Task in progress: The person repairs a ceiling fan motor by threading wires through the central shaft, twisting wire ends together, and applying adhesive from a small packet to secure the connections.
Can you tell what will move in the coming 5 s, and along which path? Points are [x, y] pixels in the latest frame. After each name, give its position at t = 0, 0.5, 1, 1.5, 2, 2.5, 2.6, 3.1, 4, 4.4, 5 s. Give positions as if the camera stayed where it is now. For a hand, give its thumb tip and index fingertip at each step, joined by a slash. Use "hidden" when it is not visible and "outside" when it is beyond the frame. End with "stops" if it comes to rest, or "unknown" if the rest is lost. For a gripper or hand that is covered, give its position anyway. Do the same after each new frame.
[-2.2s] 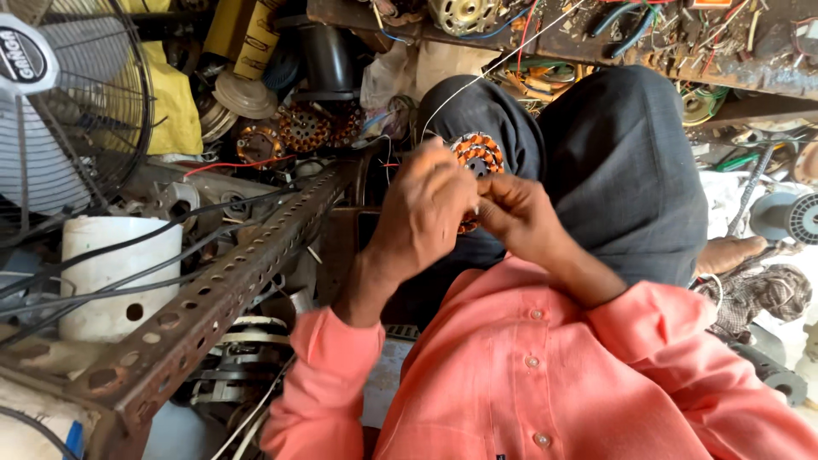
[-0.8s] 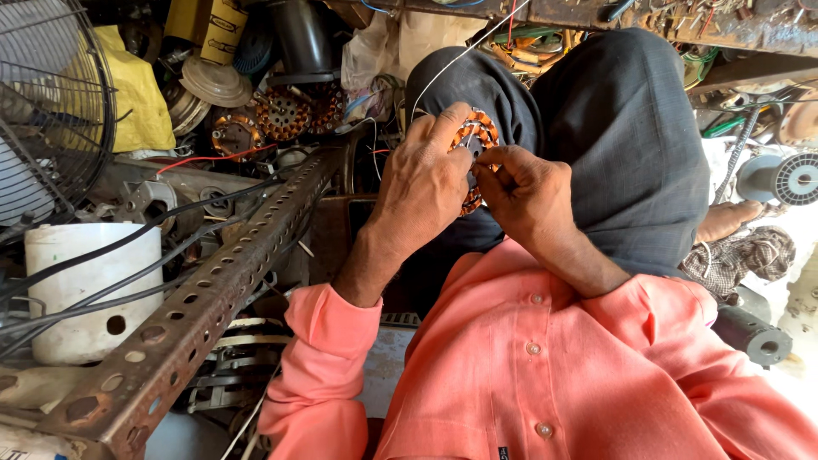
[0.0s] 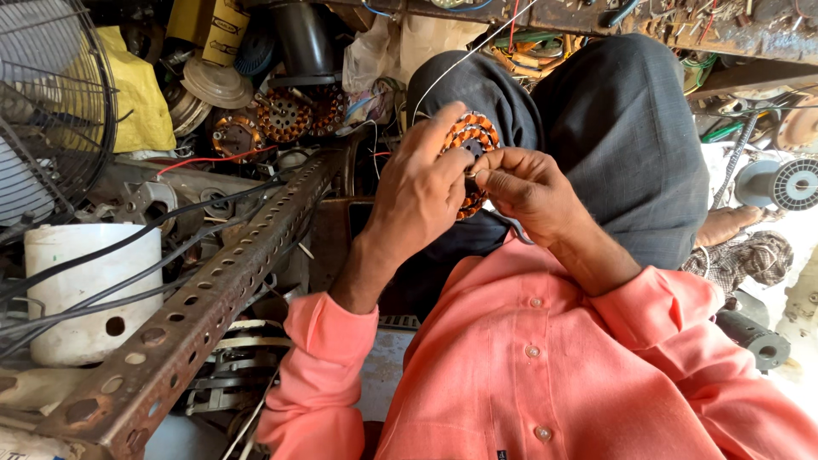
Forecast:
copper-wound fan stator: [465, 164] [466, 167] [466, 156] [469, 164] [494, 194] [465, 176] [465, 173] [569, 151] [576, 142] [580, 142] [567, 164]
blue-handled long-nose pliers: [621, 11] [621, 11] [621, 11] [621, 11] [621, 11] [621, 11] [621, 11] [621, 11] [615, 1] [594, 14] [548, 33]
left hand: [459, 171]/[456, 168] [463, 181]/[459, 171] [469, 174]/[464, 163] [471, 175]/[469, 174] [496, 194]/[493, 196] [474, 117]/[472, 86] [468, 125]/[472, 104] [528, 117]/[529, 99] [623, 31]/outside [622, 18]/outside [540, 66]/[547, 49]
right hand: [480, 176]/[475, 176] [481, 178]/[476, 180] [477, 191]/[476, 202] [485, 190]/[481, 193] [470, 206]/[474, 166] [461, 183]/[474, 178] [467, 185]/[479, 178] [577, 166]/[585, 147] [576, 148]/[581, 140] [581, 148]/[585, 142] [572, 159]/[574, 150]

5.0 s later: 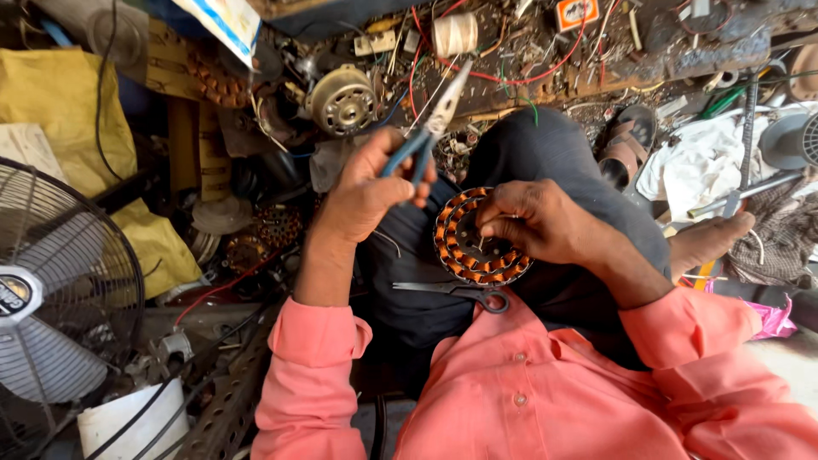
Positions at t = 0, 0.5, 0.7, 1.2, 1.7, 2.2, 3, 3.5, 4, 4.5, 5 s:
blue-handled long-nose pliers: [428, 130] [394, 172] [406, 249] [471, 267] [471, 264] [471, 264] [464, 249] [467, 268] [476, 278] [428, 128] [480, 34]
left hand: [414, 179]/[419, 159] [396, 216]/[390, 178] [428, 272]/[415, 234] [445, 274]/[469, 245] [451, 264]/[471, 240] [453, 263]/[470, 241] [433, 254]/[460, 235] [438, 261]/[463, 245] [449, 263]/[471, 247] [419, 158]/[412, 124] [520, 148]/[499, 80]
right hand: [485, 232]/[486, 223] [484, 242]/[480, 237] [484, 241]/[481, 233] [481, 231]/[483, 229] [483, 228]/[481, 225] [491, 225]/[485, 226] [482, 224]/[482, 222] [480, 224]/[483, 220] [485, 222]/[486, 221] outside outside/[741, 118]

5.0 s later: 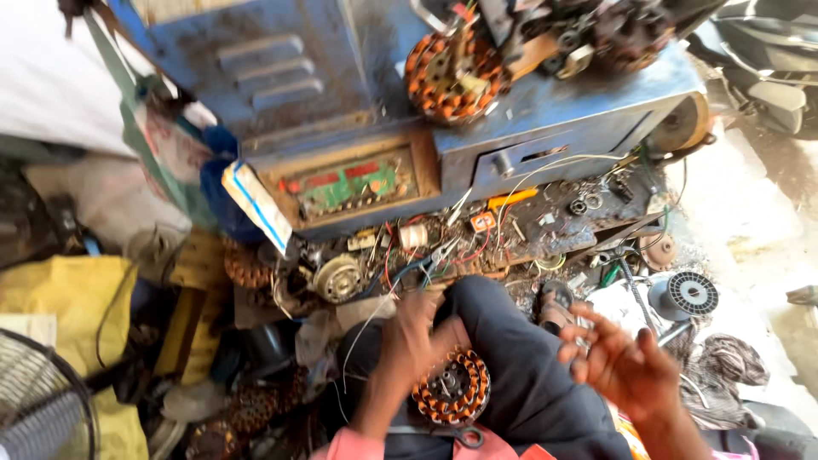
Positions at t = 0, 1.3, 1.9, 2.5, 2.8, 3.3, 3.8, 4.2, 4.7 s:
copper-wound fan stator: [450, 386] [441, 386] [453, 375] [439, 395] [431, 391] [458, 365] [554, 239] [552, 216] [556, 206]
black-handled scissors: [454, 434] hidden hidden [427, 433] [426, 441] [541, 378] [653, 316] [609, 252] [584, 220]
left hand: [456, 338]/[436, 295] [466, 428]/[404, 353] [428, 333]/[444, 335] [441, 391]/[431, 367] [402, 377]/[387, 351] [435, 353]/[433, 342] [547, 235]/[544, 225] [558, 222]/[556, 211] [565, 218]/[561, 205]
right hand: [656, 327]/[572, 310] [446, 352]/[444, 345] [477, 378]/[474, 364] outside outside outside [661, 339]/[656, 332] [638, 247]/[627, 251] [602, 219]/[608, 218]

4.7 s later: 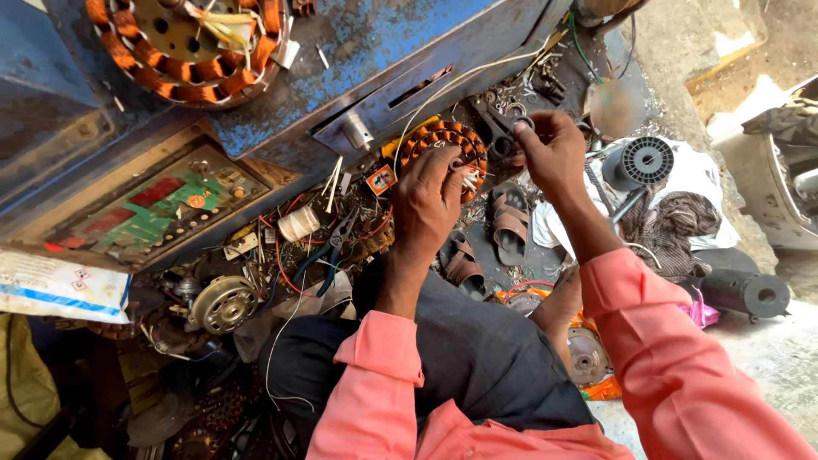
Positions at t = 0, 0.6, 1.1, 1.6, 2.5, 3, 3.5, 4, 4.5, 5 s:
copper-wound fan stator: [442, 161] [432, 167] [422, 176] [454, 161] stops
black-handled scissors: [500, 129] [514, 116] stops
green insulated wire: [554, 155] [554, 155] [554, 155] [554, 155] [593, 99] [720, 46] [481, 280] [508, 255] [672, 323] hidden
left hand: [463, 163]/[454, 145] [458, 189]/[448, 170] [437, 195]/[433, 188] [413, 259]/[406, 244] [335, 333]/[333, 321] [333, 330]/[331, 318] outside unknown
right hand: [521, 125]/[529, 120] [469, 188]/[473, 180] [476, 174]/[476, 173] [537, 203]/[537, 194] outside outside outside [694, 288]/[679, 271] outside/[808, 303] outside/[529, 455]

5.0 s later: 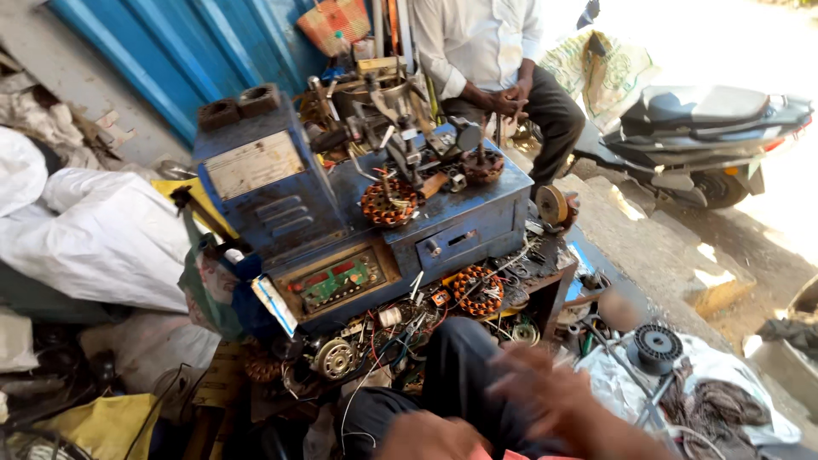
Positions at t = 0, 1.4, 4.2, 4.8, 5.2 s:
green insulated wire: hidden [651, 418] [568, 235] stops
white lead wire: [473, 258] [473, 258] [473, 258] [473, 258] [529, 262]
left hand: [482, 441]/[468, 443] [518, 395]/[518, 394] [550, 403]/[553, 405] [510, 318]/[506, 314] [489, 278]/[488, 268]
right hand: [538, 394]/[522, 370] [579, 389]/[588, 396] unknown

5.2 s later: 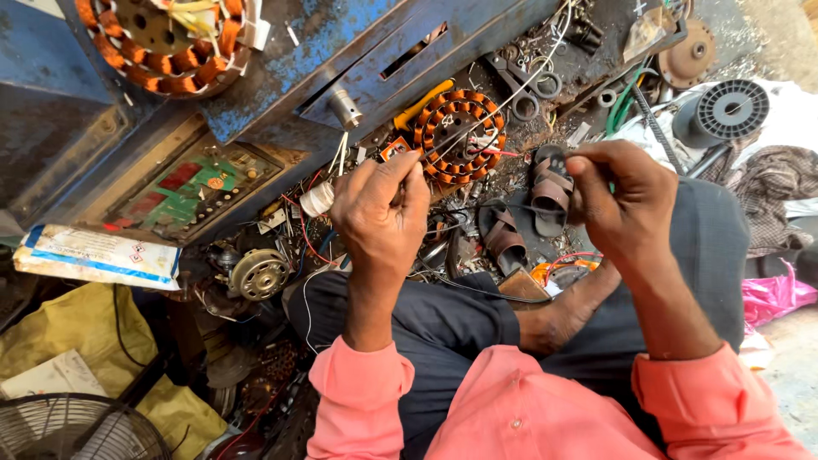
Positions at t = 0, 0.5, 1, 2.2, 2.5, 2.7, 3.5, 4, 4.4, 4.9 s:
white lead wire: [511, 98] [501, 104] [496, 104] [491, 107] [488, 110] [489, 110] stops
thin black wire: [543, 208] [533, 199] [530, 199] [534, 229] [537, 228] [538, 228] [526, 203] [526, 205] [535, 233] [533, 235]
left hand: [415, 168]/[410, 154] [407, 166]/[402, 156] [403, 165]/[400, 156] [392, 171]/[389, 162] [420, 187]/[416, 179] [420, 188]/[415, 182] [419, 190]/[415, 184] [423, 170]/[418, 162] [424, 163]/[422, 161] [424, 161]/[422, 158]
right hand: [572, 161]/[573, 161] [555, 146]/[561, 140] [563, 146]/[569, 145] [555, 191]/[557, 185] [552, 192]/[555, 187] [552, 194]/[554, 189] [558, 156]/[561, 154] [555, 156]/[559, 153] [570, 188]/[568, 190] [564, 194]/[566, 196]

